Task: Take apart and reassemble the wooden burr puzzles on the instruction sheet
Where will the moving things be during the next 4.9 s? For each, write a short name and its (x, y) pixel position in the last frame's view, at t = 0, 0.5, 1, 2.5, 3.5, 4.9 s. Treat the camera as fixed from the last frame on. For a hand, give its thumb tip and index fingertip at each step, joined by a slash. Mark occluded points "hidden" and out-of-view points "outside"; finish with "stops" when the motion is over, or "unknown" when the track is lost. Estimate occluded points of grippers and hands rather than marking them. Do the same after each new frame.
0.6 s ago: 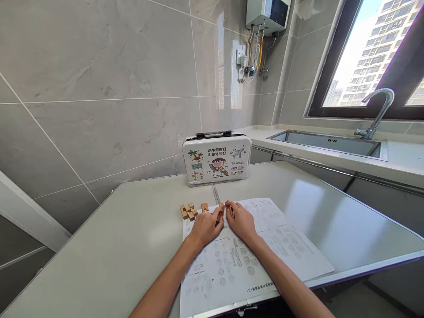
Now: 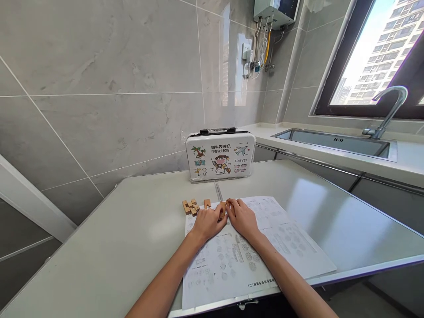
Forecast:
left hand: (226, 215)/(222, 213) (220, 211)/(218, 214) (195, 194)/(195, 201) (176, 193)/(179, 197) stops
right hand: (229, 206)/(228, 203) (228, 207)/(226, 204) (219, 215)/(218, 206) (227, 210)/(221, 207) (232, 211)/(228, 217) (233, 212)/(229, 218)

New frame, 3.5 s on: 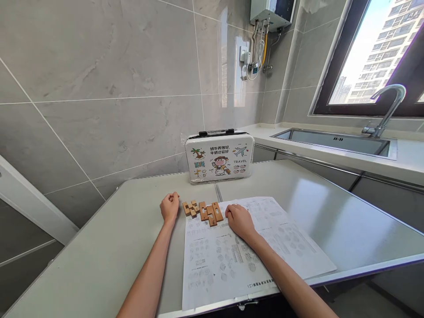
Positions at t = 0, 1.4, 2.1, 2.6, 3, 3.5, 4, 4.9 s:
left hand: (176, 194)/(179, 199) (176, 195)/(180, 199) (176, 194)/(180, 199) (177, 194)/(180, 199) (177, 194)/(180, 199) (179, 195)/(182, 202) (192, 199)/(190, 198) (198, 206)/(190, 197)

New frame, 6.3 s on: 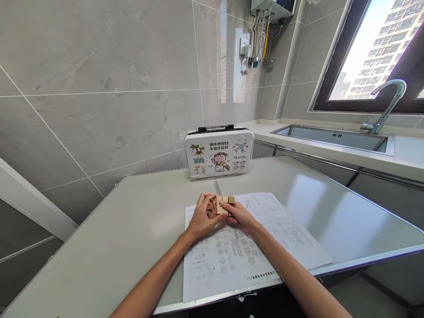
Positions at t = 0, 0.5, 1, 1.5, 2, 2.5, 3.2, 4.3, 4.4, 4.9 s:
notched wooden puzzle block: (218, 206) (213, 199) (215, 200) (214, 199) (219, 202) (219, 201) (218, 203) (214, 199) (211, 196) (210, 196)
notched wooden puzzle block: (231, 201) (229, 202) (231, 202) (235, 197) (226, 193) (221, 199) (220, 203) (215, 197) (211, 195) (210, 194)
left hand: (226, 214)/(219, 197) (219, 206)/(213, 192) (219, 207)/(215, 193) (219, 207)/(214, 193) (224, 212)/(220, 196) (223, 211)/(218, 195) (224, 212)/(220, 197) (222, 209)/(217, 192) (218, 203)/(212, 190) (217, 201)/(210, 189)
right hand: (221, 201)/(220, 208) (225, 203)/(228, 206) (227, 203)/(231, 205) (230, 194)/(230, 196) (229, 192)/(229, 201) (227, 195)/(223, 201) (226, 197)/(226, 203) (235, 190)/(233, 196) (237, 191)/(236, 197) (227, 203)/(231, 206)

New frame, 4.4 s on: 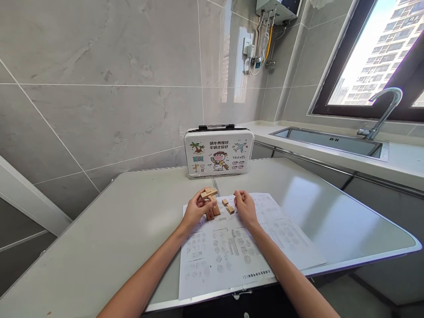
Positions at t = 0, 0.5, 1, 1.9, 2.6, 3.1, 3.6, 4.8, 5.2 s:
notched wooden puzzle block: (209, 194) (208, 195) (211, 196) (212, 201) (213, 203) (215, 202) hidden (261, 193) (261, 193)
notched wooden puzzle block: (209, 193) (208, 193) (211, 195) (213, 200) (214, 201) (216, 199) hidden (263, 192) (263, 192)
notched wooden puzzle block: (228, 206) (229, 204) (225, 202) (219, 203) (217, 203) (217, 202) hidden (260, 194) (260, 194)
left hand: (216, 202)/(211, 188) (215, 200)/(209, 188) (220, 206)/(212, 190) (222, 213)/(215, 194) (221, 210)/(217, 194) (221, 213)/(218, 193) (220, 219)/(213, 198) (204, 218)/(200, 195) (202, 204)/(199, 200)
right hand: (235, 190)/(234, 197) (225, 203)/(228, 206) (222, 199)/(220, 204) (219, 202)/(221, 204) (223, 197)/(219, 198) (222, 197)/(226, 208) unknown

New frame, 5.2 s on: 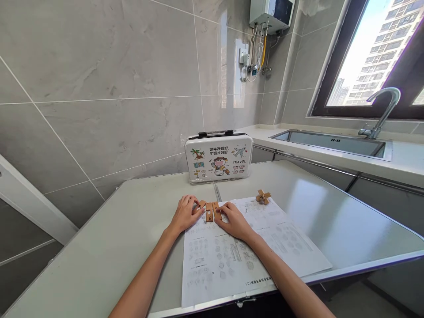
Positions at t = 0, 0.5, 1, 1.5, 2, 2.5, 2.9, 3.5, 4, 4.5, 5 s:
flat slotted wooden puzzle piece: (209, 212) (210, 212) (208, 208) (215, 202) (216, 202) (216, 202) (215, 203) (214, 203) stops
flat slotted wooden puzzle piece: (217, 211) (220, 211) (221, 207) (228, 200) (222, 197) (222, 198) (222, 198) (220, 199) (214, 206) stops
left hand: (204, 209)/(201, 206) (211, 215)/(206, 217) (210, 211)/(209, 215) (213, 205)/(210, 215) (213, 205)/(212, 216) (212, 205)/(211, 216) (212, 206)/(210, 217) (212, 205)/(210, 216) (213, 206)/(212, 217) stops
right hand: (217, 219)/(216, 212) (221, 216)/(221, 213) (226, 211)/(225, 209) (227, 203)/(230, 207) (225, 203)/(221, 198) (225, 204)/(222, 194) (224, 204)/(220, 195) (223, 206)/(220, 196) (218, 213)/(212, 202) (221, 211)/(214, 201) (222, 210)/(215, 200)

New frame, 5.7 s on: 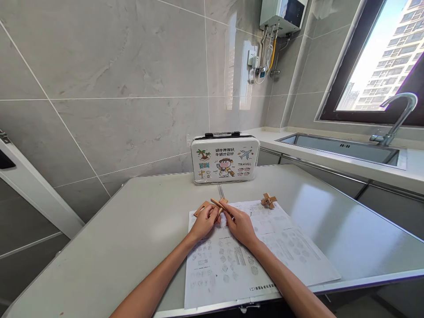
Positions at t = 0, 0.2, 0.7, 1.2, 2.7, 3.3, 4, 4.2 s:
flat slotted wooden puzzle piece: (200, 210) (200, 210) (213, 210) (226, 210) (233, 199) (230, 198) (224, 205) (224, 205)
flat slotted wooden puzzle piece: (219, 208) (219, 207) (217, 202) (204, 197) (217, 203) (225, 212) (221, 212) (221, 213)
flat slotted wooden puzzle piece: (219, 205) (219, 205) (217, 202) (204, 197) (217, 203) (224, 213) stops
left hand: (220, 207)/(220, 216) (220, 207)/(220, 215) (216, 203)/(218, 209) (205, 198)/(205, 207) (214, 204)/(217, 206) (221, 213)/(224, 216) stops
right hand: (226, 212)/(219, 202) (226, 212)/(219, 202) (227, 213)/(223, 197) (227, 215)/(223, 200) (233, 199)/(237, 195) (233, 201)/(231, 195) (225, 210)/(226, 198) (225, 212)/(224, 199)

